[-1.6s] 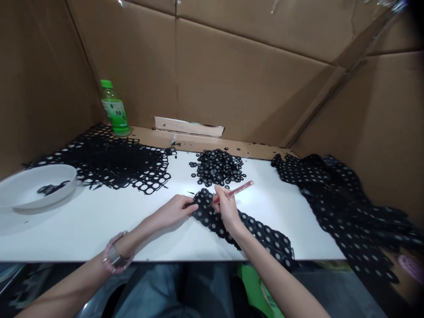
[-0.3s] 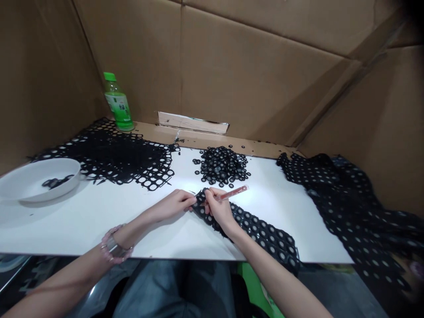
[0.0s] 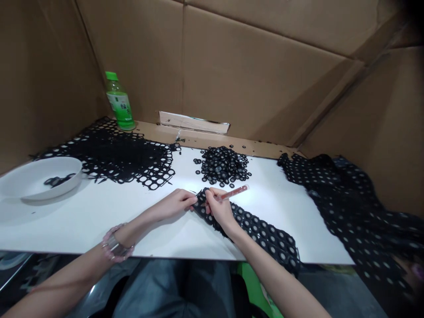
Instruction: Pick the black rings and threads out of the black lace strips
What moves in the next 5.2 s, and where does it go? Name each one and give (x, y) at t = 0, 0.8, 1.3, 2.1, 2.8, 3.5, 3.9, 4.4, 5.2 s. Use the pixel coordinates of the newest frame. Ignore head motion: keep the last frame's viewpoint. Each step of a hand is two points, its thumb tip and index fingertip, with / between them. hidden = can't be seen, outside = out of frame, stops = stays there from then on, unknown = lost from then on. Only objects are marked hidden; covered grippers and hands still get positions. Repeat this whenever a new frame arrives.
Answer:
black perforated lace strip: (250, 229) (240, 231) (243, 228) (246, 229) (253, 218) (254, 216) (255, 216) (256, 216) (251, 210)
pink tweezers: (231, 193) (250, 183) (248, 189) (258, 191) (268, 189) (274, 178) (280, 177) (286, 178) (334, 197)
left hand: (198, 199)/(190, 211) (201, 191)/(196, 203) (214, 178)/(206, 185) (209, 154)/(206, 164) (245, 169)/(232, 173) (249, 177)/(238, 174) (247, 173)/(241, 175) (231, 145)/(229, 155) (260, 179)/(250, 186)
right hand: (207, 192)/(212, 206) (233, 169)/(222, 179) (220, 183)/(234, 182) (230, 178)/(243, 181) (247, 168)/(261, 174) (244, 176)/(256, 175) (249, 174)/(261, 174) (251, 173)/(262, 173) (280, 162)/(306, 170)

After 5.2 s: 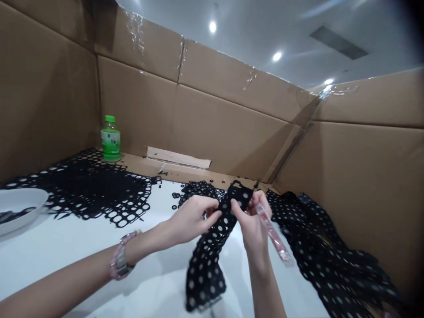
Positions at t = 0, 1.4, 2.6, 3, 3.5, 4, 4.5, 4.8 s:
black perforated lace strip: (211, 247) (187, 278) (190, 272) (195, 276) (207, 214) (184, 219) (190, 225) (193, 251)
pink tweezers: (272, 231) (249, 264) (251, 263) (254, 264) (247, 194) (230, 218) (240, 237) (243, 250)
left hand: (221, 215)/(213, 222) (202, 192)/(203, 192) (208, 210)/(205, 222) (206, 190)/(207, 190) (210, 186)/(205, 194) (204, 202)/(197, 198) (209, 214)/(198, 207) (207, 219)/(196, 229)
right hand: (234, 200)/(253, 207) (224, 244)/(233, 243) (226, 241)/(238, 248) (229, 240)/(239, 245) (225, 184)/(233, 183) (199, 205)/(216, 203) (207, 212)/(224, 213) (210, 227)/(227, 229)

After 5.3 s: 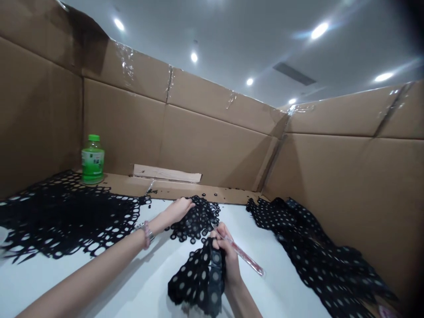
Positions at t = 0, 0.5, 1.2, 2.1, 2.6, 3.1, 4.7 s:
black perforated lace strip: (199, 278) (196, 281) (199, 279) (202, 268) (213, 267) (215, 275) (234, 271)
pink tweezers: (240, 252) (239, 253) (241, 250) (240, 243) (246, 243) (242, 242) (240, 229)
left hand: (193, 204)/(189, 210) (213, 241)/(197, 240) (190, 207)/(186, 217) (208, 221)/(198, 230) (197, 211)/(191, 222) (212, 230)/(201, 240) (202, 216)/(200, 224)
right hand: (217, 240)/(224, 240) (215, 245)/(221, 238) (220, 244)/(225, 237) (215, 238)/(224, 232) (228, 238)/(232, 229) (227, 242)/(229, 231) (249, 240)/(246, 227)

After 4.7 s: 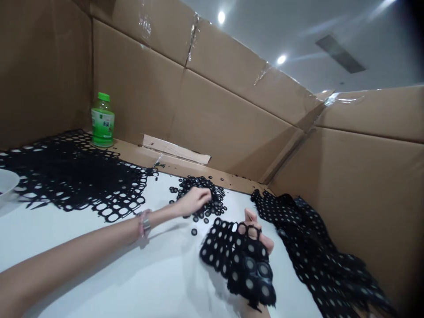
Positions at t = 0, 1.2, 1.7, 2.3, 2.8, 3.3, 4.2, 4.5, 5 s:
black perforated lace strip: (238, 261) hidden (273, 228) (274, 242) (277, 228) (306, 247) (273, 223) (269, 220) (264, 222)
pink tweezers: (252, 221) hidden (283, 151) (276, 152) (302, 157) (308, 158) (291, 155) (300, 157) (288, 157)
left hand: (210, 200)/(207, 206) (214, 200)/(210, 213) (203, 187)/(199, 188) (231, 218)/(222, 222) (224, 203)/(220, 207) (188, 200)/(188, 203) (231, 212)/(226, 223) (230, 208)/(220, 218) (223, 211)/(222, 209)

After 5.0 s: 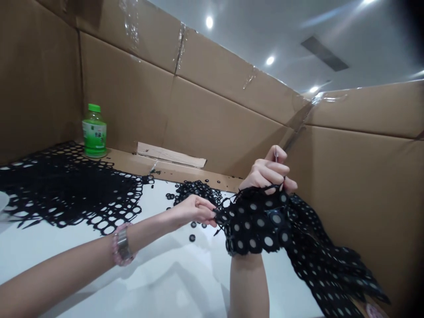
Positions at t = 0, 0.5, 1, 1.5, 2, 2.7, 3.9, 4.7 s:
black perforated lace strip: (257, 222) (303, 250) (304, 252) (312, 295) outside (215, 273) (216, 270) (218, 270)
pink tweezers: (276, 157) (304, 157) (311, 160) (283, 186) (277, 216) (237, 235) (198, 244) (224, 240)
left hand: (218, 214)/(218, 211) (195, 194)/(198, 195) (195, 282)/(209, 276) (212, 252)/(230, 250) outside/(261, 310) (179, 270)/(176, 266) (170, 262)/(159, 273) (184, 256)/(175, 259)
right hand: (278, 181)/(277, 157) (296, 179)/(305, 160) (341, 185)/(305, 156) (297, 209)/(286, 193) (312, 255)/(298, 227) (227, 232)/(237, 231) (177, 256)/(184, 261) (205, 228)/(208, 240)

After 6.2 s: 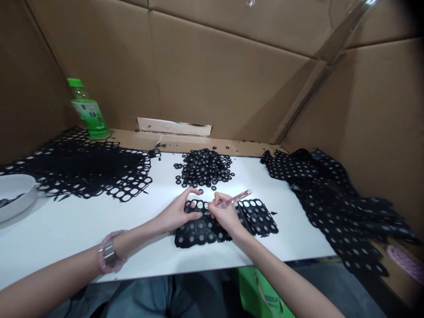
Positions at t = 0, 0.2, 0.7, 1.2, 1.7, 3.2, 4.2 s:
pink tweezers: (233, 200) (233, 199) (239, 197) (237, 199) (238, 199) (244, 200) (250, 198)
left hand: (201, 214)/(200, 196) (199, 214)/(199, 198) (200, 211)/(202, 199) (208, 211)/(199, 214) (208, 211)/(197, 214) (215, 216)/(207, 218) (223, 215)/(211, 218)
right hand: (209, 205)/(218, 209) (209, 205)/(217, 208) (216, 197)/(226, 203) (214, 204)/(222, 208) (215, 204)/(223, 207) (221, 205)/(231, 209) (228, 205)/(237, 207)

